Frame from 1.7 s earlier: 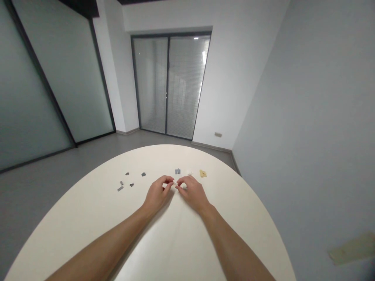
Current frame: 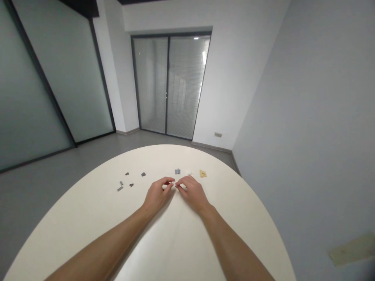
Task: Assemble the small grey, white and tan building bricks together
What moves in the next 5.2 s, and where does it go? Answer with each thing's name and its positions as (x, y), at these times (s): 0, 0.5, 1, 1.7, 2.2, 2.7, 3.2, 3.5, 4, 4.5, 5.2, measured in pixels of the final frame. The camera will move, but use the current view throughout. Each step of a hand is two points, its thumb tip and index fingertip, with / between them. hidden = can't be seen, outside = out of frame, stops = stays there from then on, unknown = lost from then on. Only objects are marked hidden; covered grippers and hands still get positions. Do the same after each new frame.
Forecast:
right hand: (177, 185)/(176, 186) (179, 185)/(176, 186) (178, 186)/(177, 183) (178, 186)/(176, 180) (179, 184)/(177, 179) (179, 185)/(176, 180) (178, 185)/(175, 180) (178, 185)/(174, 182) (177, 184)/(175, 182) (176, 185)/(175, 181) (176, 185)/(175, 178)

